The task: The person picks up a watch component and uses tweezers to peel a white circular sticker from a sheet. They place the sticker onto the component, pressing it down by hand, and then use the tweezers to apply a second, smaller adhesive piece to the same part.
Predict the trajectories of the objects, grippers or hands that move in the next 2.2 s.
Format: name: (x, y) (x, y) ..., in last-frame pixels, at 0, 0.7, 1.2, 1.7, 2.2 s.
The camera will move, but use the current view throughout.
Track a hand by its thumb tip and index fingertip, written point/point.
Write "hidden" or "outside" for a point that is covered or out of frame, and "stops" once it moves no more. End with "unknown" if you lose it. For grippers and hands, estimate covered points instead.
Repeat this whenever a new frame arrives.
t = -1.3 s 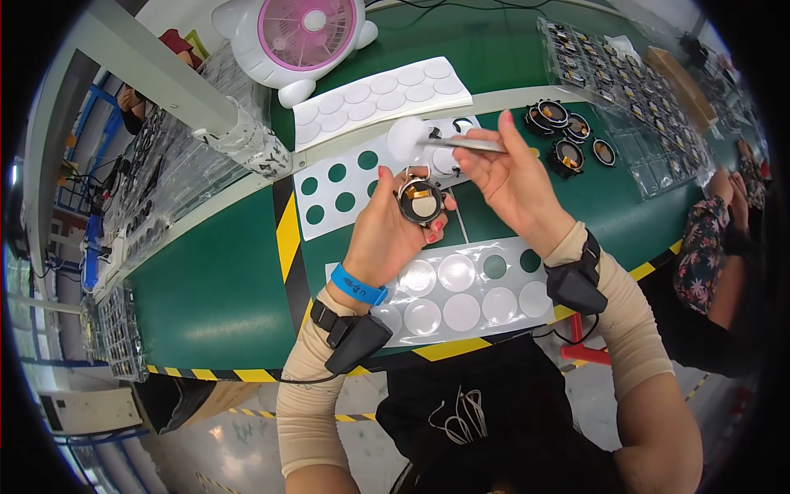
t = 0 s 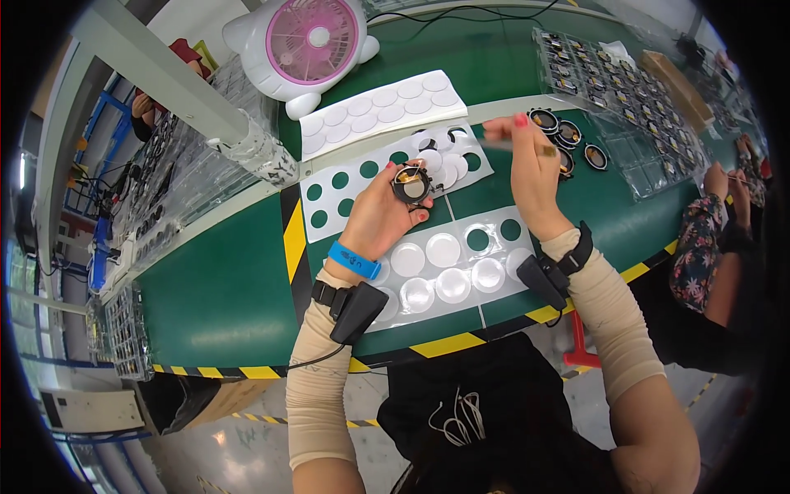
black round watch component: (411, 184) (400, 187) (398, 177) (418, 195) (572, 133)
metal tweezers: (496, 144) (454, 153) hidden hidden hidden
left hand: (393, 162)/(426, 165) (379, 170)/(415, 167) (376, 171)/(405, 157) (384, 179)/(419, 168) (395, 187)/(420, 169)
right hand: (498, 124)/(481, 127) (460, 152)/(447, 128) (474, 142)/(464, 118) (430, 220)/(426, 193) (570, 146)/(590, 139)

